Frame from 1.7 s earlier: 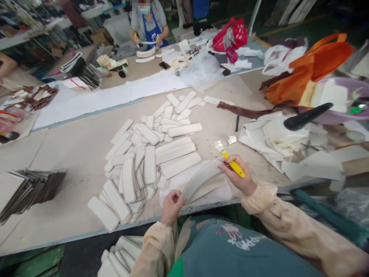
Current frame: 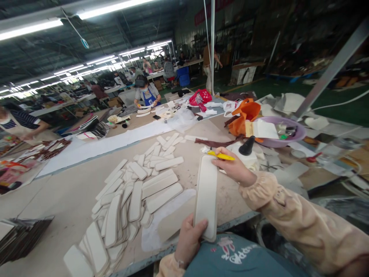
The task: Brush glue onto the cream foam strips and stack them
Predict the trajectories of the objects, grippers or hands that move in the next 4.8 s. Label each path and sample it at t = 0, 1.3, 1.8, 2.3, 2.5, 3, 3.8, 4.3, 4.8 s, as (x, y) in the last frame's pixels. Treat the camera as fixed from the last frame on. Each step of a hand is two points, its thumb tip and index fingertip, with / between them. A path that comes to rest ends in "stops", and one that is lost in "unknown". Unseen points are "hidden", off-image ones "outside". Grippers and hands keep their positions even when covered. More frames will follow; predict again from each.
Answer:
yellow-handled glue brush: (221, 155) (216, 156) (202, 153) (191, 152) (190, 152) (183, 152) (208, 185) (210, 206) (185, 219)
cream foam strip: (206, 197) (207, 192) (198, 190) (191, 187) (187, 184) (173, 169) (159, 179) stops
left hand: (206, 220)/(208, 217) (209, 220)/(214, 218) (196, 209)/(200, 209) (182, 199)/(186, 200) (175, 194)/(179, 196) (154, 171)/(154, 175) (172, 236)/(163, 212) (173, 241)/(164, 215) (168, 242)/(160, 220)
right hand: (213, 161)/(216, 156) (209, 161)/(213, 156) (196, 157)/(200, 154) (185, 155)/(190, 154) (184, 155)/(189, 154) (179, 156)/(183, 155) (205, 192)/(206, 188) (209, 213)/(207, 209) (183, 221)/(181, 221)

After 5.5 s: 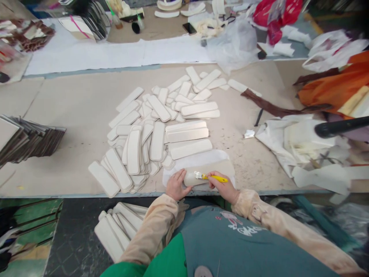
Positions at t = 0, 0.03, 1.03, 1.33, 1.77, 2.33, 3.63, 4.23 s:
yellow-handled glue brush: (213, 178) (215, 177) (202, 186) (214, 183) (204, 187) (204, 182) (248, 177) (223, 178)
right hand: (210, 177)/(208, 178) (211, 177)/(210, 178) (201, 189)/(197, 188) (212, 183)/(209, 184) (203, 189)/(200, 190) (203, 184)/(200, 184) (243, 177)/(239, 175) (223, 181)/(218, 176)

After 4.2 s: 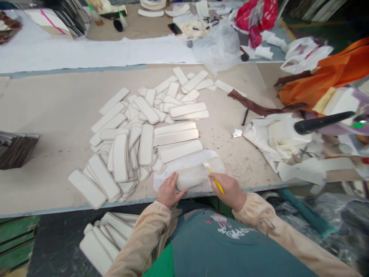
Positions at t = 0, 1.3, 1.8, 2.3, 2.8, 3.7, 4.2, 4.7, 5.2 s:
yellow-handled glue brush: (214, 179) hidden hidden (274, 183) (256, 165) (226, 163) (224, 162) stops
cream foam strip: hidden hidden hidden hidden (216, 179) (198, 174) stops

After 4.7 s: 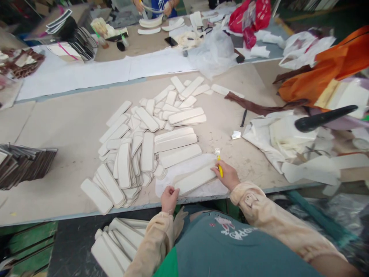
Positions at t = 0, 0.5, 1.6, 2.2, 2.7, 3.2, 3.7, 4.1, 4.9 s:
yellow-handled glue brush: (220, 165) (219, 164) (221, 165) (251, 167) (293, 170) (307, 154) (350, 144) (351, 132) (348, 130)
cream foam strip: (195, 178) (196, 179) (197, 178) (220, 179) (230, 177) (245, 175) (279, 194) (282, 186) (281, 190)
left hand: (178, 189)/(175, 192) (179, 189)/(176, 192) (180, 187)/(176, 190) (205, 167)/(196, 166) (188, 165)/(184, 166) (211, 186)/(203, 183) (255, 229)/(243, 205) (264, 224)/(250, 200) (267, 226)/(257, 203)
right hand: (215, 168)/(216, 168) (213, 166)/(216, 166) (216, 174)/(216, 169) (243, 181)/(246, 169) (279, 178)/(282, 172) (289, 157)/(299, 155) (318, 156)/(330, 145) (318, 146)/(334, 132) (316, 148)/(334, 134)

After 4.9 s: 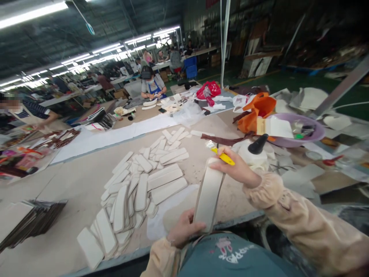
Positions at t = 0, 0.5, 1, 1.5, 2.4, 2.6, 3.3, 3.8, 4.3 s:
yellow-handled glue brush: (221, 155) (208, 157) (206, 162) (203, 169) (198, 166) (198, 166) (198, 165) (197, 162) (201, 156)
cream foam strip: (209, 195) (199, 193) (198, 193) (196, 194) (189, 185) (189, 186) (190, 190) (190, 195) (193, 190)
left hand: (205, 225)/(209, 213) (199, 194)/(204, 193) (201, 194)/(197, 189) (199, 195)/(195, 187) (183, 177)/(190, 179) (183, 176)/(187, 179) (183, 179)/(188, 181) (191, 184)/(190, 180) (197, 207)/(203, 203)
right hand: (213, 166)/(219, 157) (198, 167)/(207, 159) (196, 168)/(205, 163) (192, 172)/(202, 169) (190, 171)/(197, 168) (190, 170)/(196, 168) (191, 169)/(198, 166) (188, 168)/(195, 164) (193, 161)/(201, 158)

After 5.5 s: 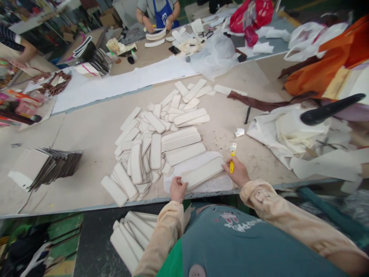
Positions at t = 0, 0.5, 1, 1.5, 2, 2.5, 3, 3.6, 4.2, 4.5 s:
yellow-handled glue brush: (232, 160) (200, 179) (217, 167) (216, 167) (216, 167) (196, 186) (222, 172) (255, 161) (278, 174) (275, 178)
cream foam strip: (202, 173) (204, 173) (200, 175) (199, 175) (199, 176) (205, 172) (201, 175) (220, 173) (244, 170) (241, 177)
left hand: (187, 183)/(182, 179) (186, 182)/(181, 179) (186, 181)/(182, 179) (186, 182)/(185, 185) (185, 183)/(186, 185) (187, 182)/(187, 184) (187, 183)/(188, 185) (206, 175)/(204, 177) (246, 176)/(234, 162) (228, 162)/(219, 156)
right hand: (225, 165)/(228, 163) (200, 191)/(199, 185) (215, 177)/(214, 171) (215, 177)/(214, 172) (214, 177)/(214, 171) (200, 199)/(195, 191) (221, 181)/(219, 175) (244, 171)/(250, 164) (264, 182)/(271, 176) (263, 187)/(269, 180)

